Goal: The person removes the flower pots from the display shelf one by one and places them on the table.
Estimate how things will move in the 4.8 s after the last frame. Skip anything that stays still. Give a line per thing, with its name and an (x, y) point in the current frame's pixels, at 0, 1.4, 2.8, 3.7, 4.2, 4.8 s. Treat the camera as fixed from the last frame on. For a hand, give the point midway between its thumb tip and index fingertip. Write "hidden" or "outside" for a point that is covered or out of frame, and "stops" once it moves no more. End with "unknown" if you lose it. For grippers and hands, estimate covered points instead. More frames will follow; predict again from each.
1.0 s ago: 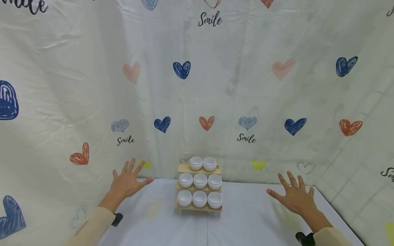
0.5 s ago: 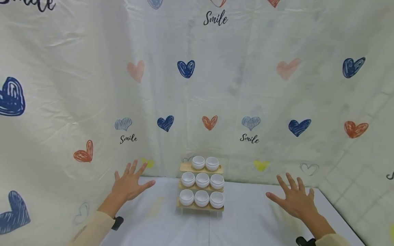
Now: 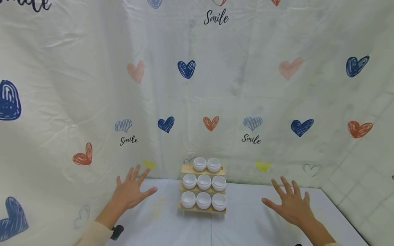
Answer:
left hand: (157, 179) (172, 184) (178, 181) (183, 182) (186, 182) (186, 183)
right hand: (274, 191) (252, 190) (236, 169) (226, 163) (223, 163) (220, 163)

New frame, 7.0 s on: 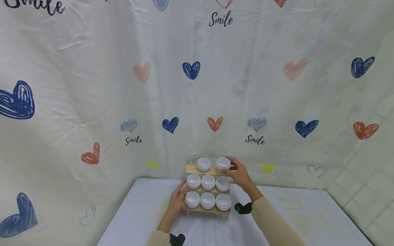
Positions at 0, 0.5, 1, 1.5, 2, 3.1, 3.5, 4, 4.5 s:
small white flower pot: (223, 164) (227, 165) (232, 167) (237, 172) (239, 178) (241, 188) (241, 191) stops
right hand: (228, 163) (232, 164) (236, 166) (241, 172) (244, 177) (247, 188) (247, 191) stops

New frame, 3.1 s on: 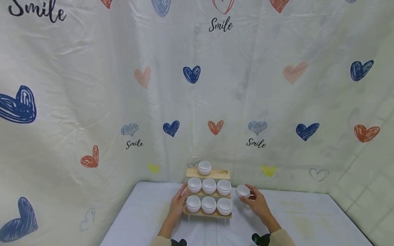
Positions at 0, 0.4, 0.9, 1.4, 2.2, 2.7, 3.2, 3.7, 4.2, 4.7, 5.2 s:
right hand: (248, 192) (248, 194) (248, 195) (247, 196) (248, 196) (248, 196) (248, 196) (249, 196) (255, 195) (252, 185) (244, 177)

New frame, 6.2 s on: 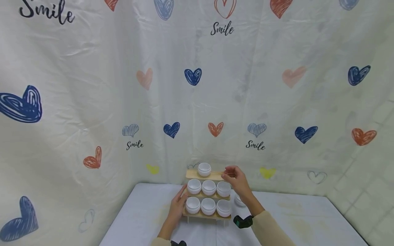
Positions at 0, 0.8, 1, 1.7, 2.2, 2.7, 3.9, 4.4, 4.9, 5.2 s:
right hand: (229, 172) (221, 169) (219, 169) (214, 169) (212, 170) (210, 170) (211, 170) (213, 168) stops

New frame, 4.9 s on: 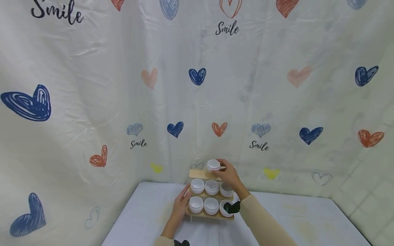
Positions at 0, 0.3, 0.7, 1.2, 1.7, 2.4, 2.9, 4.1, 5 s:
small white flower pot: (213, 166) (214, 166) (215, 167) (218, 167) (220, 168) (227, 170) (233, 174) (241, 180) (247, 185)
right hand: (219, 166) (219, 166) (221, 167) (223, 167) (225, 168) (233, 170) (239, 174) (246, 179) (253, 185)

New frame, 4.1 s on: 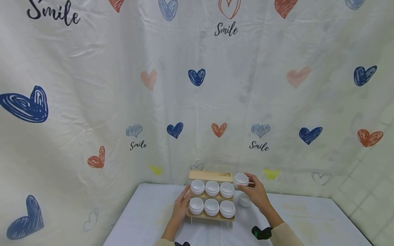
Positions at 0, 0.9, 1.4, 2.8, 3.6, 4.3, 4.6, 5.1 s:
small white flower pot: (241, 180) (247, 186) (251, 189) (257, 195) (259, 197) (261, 200) stops
right hand: (247, 180) (253, 186) (257, 189) (263, 196) (265, 198) (266, 201) stops

